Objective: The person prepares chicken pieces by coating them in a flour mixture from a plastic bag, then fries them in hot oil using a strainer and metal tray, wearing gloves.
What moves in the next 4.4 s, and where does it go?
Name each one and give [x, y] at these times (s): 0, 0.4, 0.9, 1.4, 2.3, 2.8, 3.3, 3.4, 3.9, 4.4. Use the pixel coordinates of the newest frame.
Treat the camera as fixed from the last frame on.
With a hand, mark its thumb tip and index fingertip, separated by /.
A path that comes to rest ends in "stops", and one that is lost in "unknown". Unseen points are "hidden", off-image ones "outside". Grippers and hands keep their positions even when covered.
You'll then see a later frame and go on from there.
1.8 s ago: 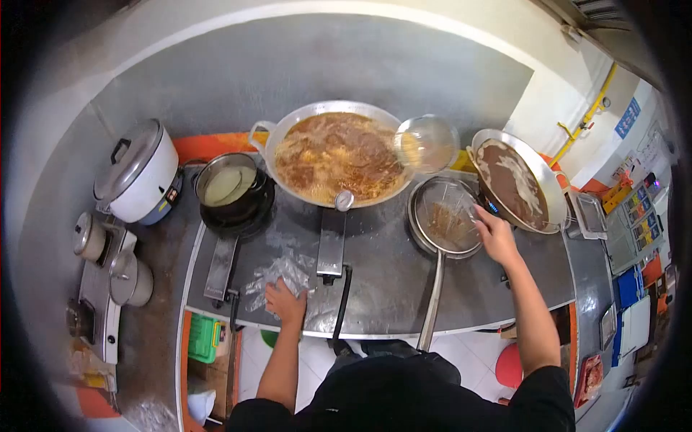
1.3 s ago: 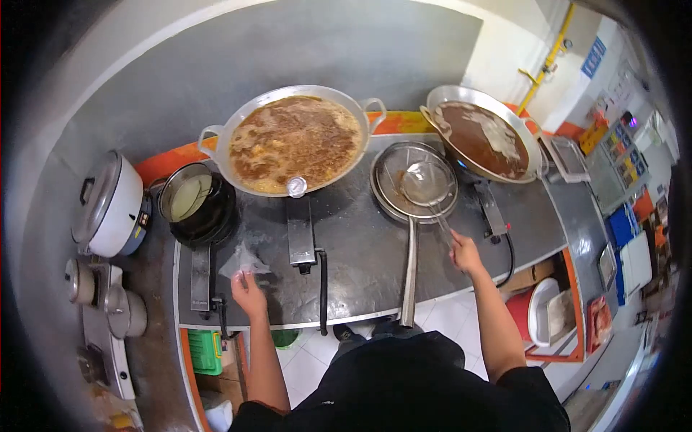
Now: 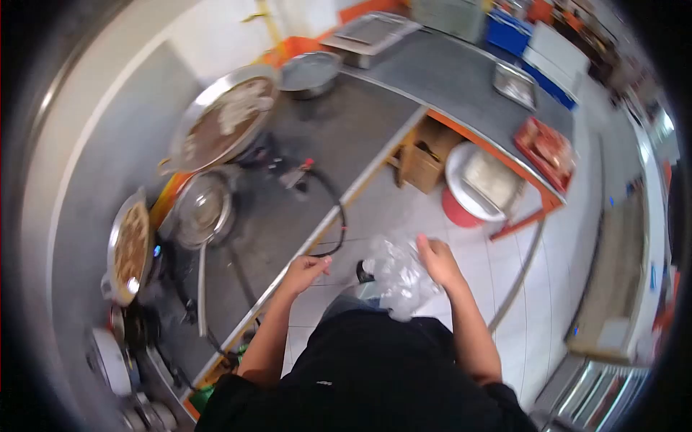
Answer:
left hand: [329, 270]/[328, 257] [396, 173]/[411, 191] [468, 146]/[466, 144] [511, 123]/[508, 123] [523, 119]/[521, 119] [521, 123]/[517, 122] [517, 110]/[512, 111] [519, 109]/[514, 109] [535, 116]/[531, 114] [536, 118]/[533, 119]
right hand: [412, 236]/[425, 257] [460, 142]/[460, 161] [522, 155]/[511, 151] [527, 136]/[521, 132] [527, 110]/[529, 114] [523, 114]/[521, 116] [526, 106]/[526, 109] [523, 112]/[519, 114] [538, 114]/[534, 110] [542, 111]/[530, 108]

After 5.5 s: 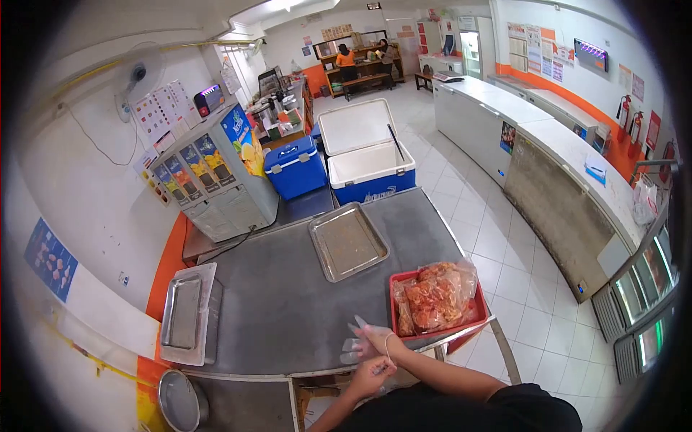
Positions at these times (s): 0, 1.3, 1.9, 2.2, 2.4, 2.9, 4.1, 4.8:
left hand: [395, 368]/[394, 370] [366, 353]/[381, 352] [390, 347]/[396, 345] [395, 347]/[381, 341] [395, 350]/[389, 352] [319, 333]/[325, 314] [354, 337]/[333, 326] [366, 373]/[355, 360]
right hand: [365, 325]/[353, 326] [375, 349]/[331, 384] [433, 310]/[349, 331] [370, 293]/[371, 285] [377, 295]/[375, 293] [375, 332]/[369, 308] [391, 329]/[392, 323] [388, 361]/[388, 357]

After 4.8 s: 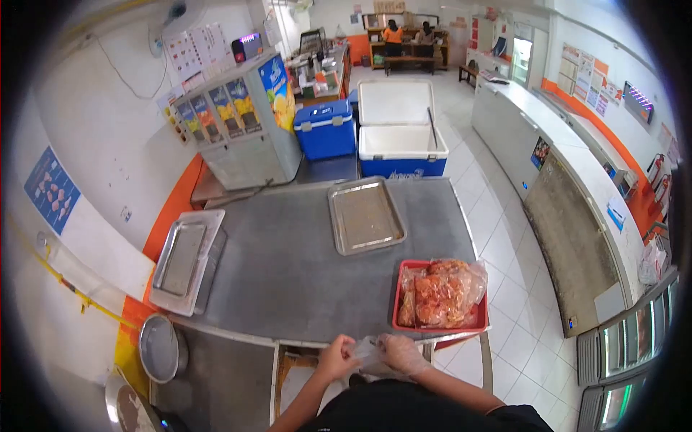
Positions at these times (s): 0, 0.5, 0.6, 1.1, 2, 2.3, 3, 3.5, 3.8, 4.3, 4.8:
left hand: [360, 358]/[352, 341] [351, 348]/[358, 344] [349, 348]/[356, 341] [357, 344]/[361, 341] [335, 331]/[353, 329] [322, 324]/[344, 323] [325, 297]/[341, 297] [331, 278]/[342, 275] [340, 292]/[383, 248] [383, 282]/[449, 233] [357, 226]/[385, 222]
right hand: [384, 350]/[385, 345] [368, 343]/[373, 342] [366, 347]/[369, 346] [359, 360]/[359, 360] [349, 358]/[349, 358] [344, 351]/[344, 352] [338, 330]/[335, 333] [344, 316]/[343, 320] [415, 375]/[408, 386] [490, 418]/[438, 404] [362, 294]/[361, 298]

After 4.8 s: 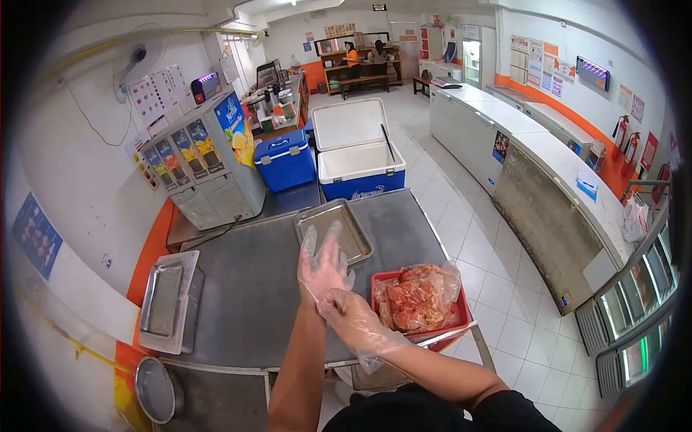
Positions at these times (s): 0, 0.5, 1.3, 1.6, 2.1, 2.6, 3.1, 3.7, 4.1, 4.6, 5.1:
left hand: [310, 244]/[338, 237] [259, 266]/[296, 244] [304, 342]/[390, 333] [336, 355]/[414, 351] [313, 356]/[382, 358] [264, 356]/[334, 327] unknown
right hand: [322, 305]/[324, 310] [299, 310]/[302, 310] [331, 363]/[325, 375] [332, 381]/[330, 388] [588, 232]/[540, 181] [409, 309]/[412, 232] [334, 369]/[323, 376] [301, 381]/[291, 380] [323, 358]/[324, 328] [310, 365]/[298, 355] [247, 335]/[264, 285]

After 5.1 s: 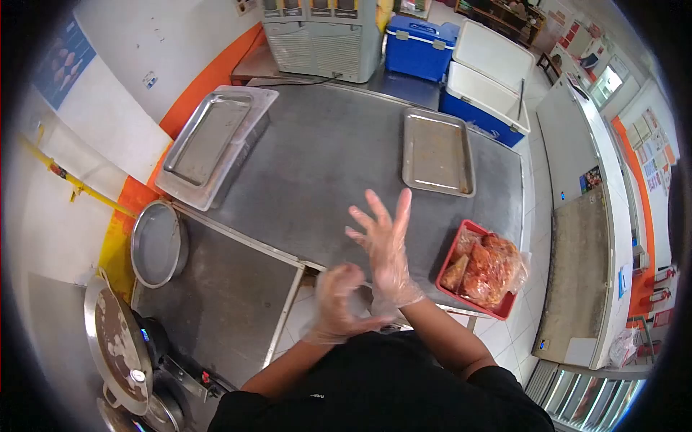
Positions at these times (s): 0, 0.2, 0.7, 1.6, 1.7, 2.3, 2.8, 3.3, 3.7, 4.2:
rectangular metal tray: [209, 138] [209, 138] [209, 138] [264, 216] [266, 222] [340, 240] [408, 245] [494, 201] [453, 154] [435, 149]
translucent plastic lid: [216, 144] [216, 144] [210, 145] [254, 208] [259, 211] [282, 204] [323, 189] [376, 149] [340, 119] [330, 121]
tub of orange flour mixture: [224, 152] [224, 152] [221, 152] [261, 217] [263, 219] [257, 215] stops
left hand: [380, 308]/[358, 269] [365, 298]/[362, 288] [193, 195]/[196, 198] [246, 290]/[239, 293] [248, 298]/[242, 301] [310, 280]/[311, 268] [348, 241]/[348, 230] [347, 141]/[335, 134] [312, 109]/[306, 109] [277, 120]/[264, 122]
right hand: [395, 278]/[409, 193] [367, 199]/[359, 184] [320, 208]/[330, 198] [295, 213]/[312, 208] [303, 221]/[317, 220] [383, 247]/[380, 248] [452, 250]/[443, 253] [528, 211]/[523, 219] [485, 155]/[491, 149] [464, 159]/[474, 153]

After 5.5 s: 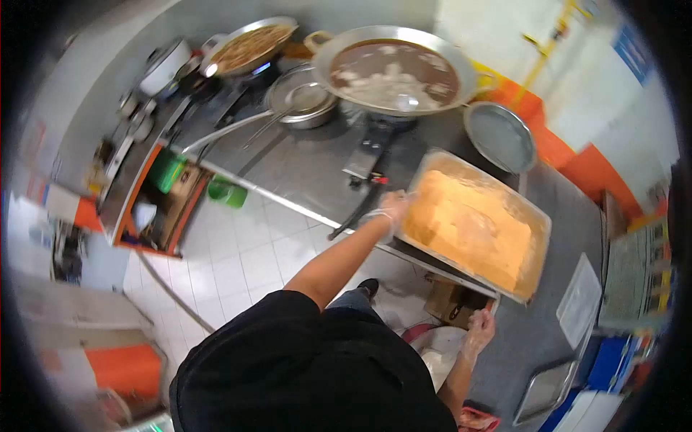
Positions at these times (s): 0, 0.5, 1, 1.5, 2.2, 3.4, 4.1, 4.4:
small green bucket: [227, 192] [227, 192] [227, 192] [227, 192] [227, 202] [442, 318] stops
left hand: [413, 196]/[405, 204] [273, 257]/[285, 243] [160, 248]/[173, 244] [152, 223]/[150, 226] [194, 294]/[198, 296] [234, 320]/[236, 319] [431, 345]/[434, 344] [490, 328]/[490, 337]
right hand: [477, 313]/[479, 310] [266, 265]/[277, 241] [164, 244]/[170, 239] [215, 209]/[228, 209] [247, 211]/[253, 212] [345, 311]/[349, 306] [415, 331]/[436, 328] [478, 350]/[491, 338]

